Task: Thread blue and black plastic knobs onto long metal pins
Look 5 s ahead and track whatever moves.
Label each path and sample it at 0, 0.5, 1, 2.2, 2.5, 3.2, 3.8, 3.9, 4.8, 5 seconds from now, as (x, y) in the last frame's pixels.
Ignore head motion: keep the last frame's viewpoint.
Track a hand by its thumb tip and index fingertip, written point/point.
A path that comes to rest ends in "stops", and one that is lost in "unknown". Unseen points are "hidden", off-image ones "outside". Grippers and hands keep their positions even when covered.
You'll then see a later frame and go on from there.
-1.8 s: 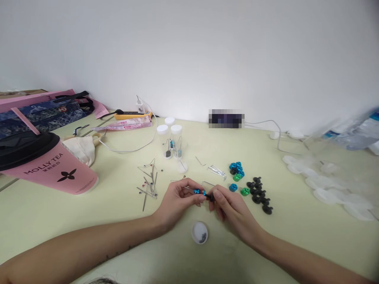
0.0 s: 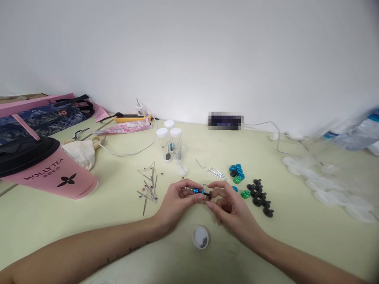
right hand: (207, 200)/(209, 189) (211, 196)/(208, 200) (209, 198)/(210, 204) (207, 201)/(212, 205) (206, 203)/(212, 201) (206, 203)/(212, 204) (209, 199)/(212, 207) (211, 198)/(209, 199) (246, 145)/(233, 132) (244, 132)/(233, 122)

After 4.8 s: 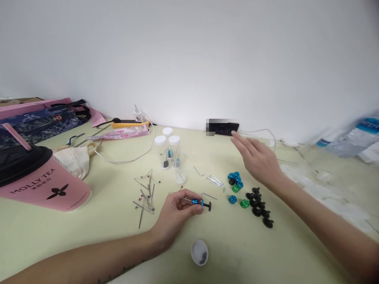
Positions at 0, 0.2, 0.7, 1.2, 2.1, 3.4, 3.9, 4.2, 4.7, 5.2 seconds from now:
right hand: (243, 154)/(230, 140) (241, 140)/(229, 130) (237, 138)/(224, 131) (227, 175)/(220, 163) (205, 207)/(204, 204) (206, 207)/(212, 220) (203, 210)/(210, 216) (205, 213)/(207, 211) (203, 210)/(210, 216) (206, 205)/(212, 220)

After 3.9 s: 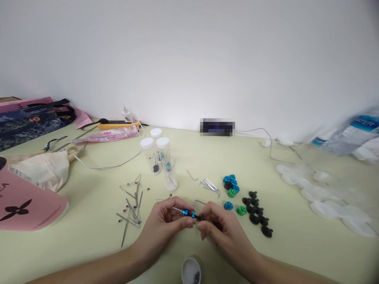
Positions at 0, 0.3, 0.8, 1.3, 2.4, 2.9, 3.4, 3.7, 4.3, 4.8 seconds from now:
right hand: (195, 221)/(203, 228) (197, 224)/(200, 223) (195, 222)/(203, 228) (198, 216)/(206, 233) (195, 220)/(200, 223) (196, 219)/(203, 231) (195, 217)/(203, 240) (196, 220)/(202, 240) (196, 218)/(203, 232) (196, 219)/(198, 225)

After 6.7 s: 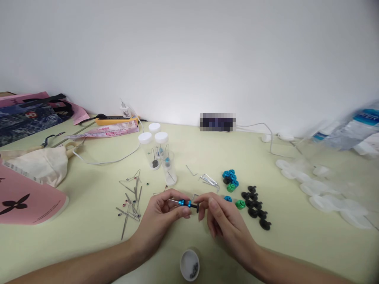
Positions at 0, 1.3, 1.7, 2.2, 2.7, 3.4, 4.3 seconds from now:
right hand: (208, 198)/(195, 203) (209, 198)/(194, 203) (209, 198)/(196, 208) (209, 198)/(200, 214) (210, 198)/(201, 217) (211, 197)/(198, 207) (210, 198)/(198, 214)

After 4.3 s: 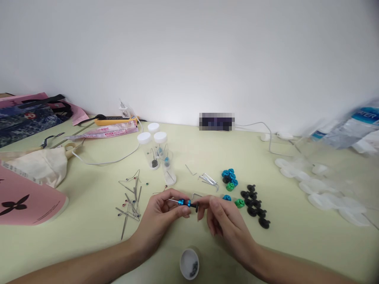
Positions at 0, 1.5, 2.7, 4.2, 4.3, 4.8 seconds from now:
right hand: (210, 197)/(198, 214) (210, 196)/(197, 207) (212, 196)/(198, 207) (194, 210)/(198, 218) stops

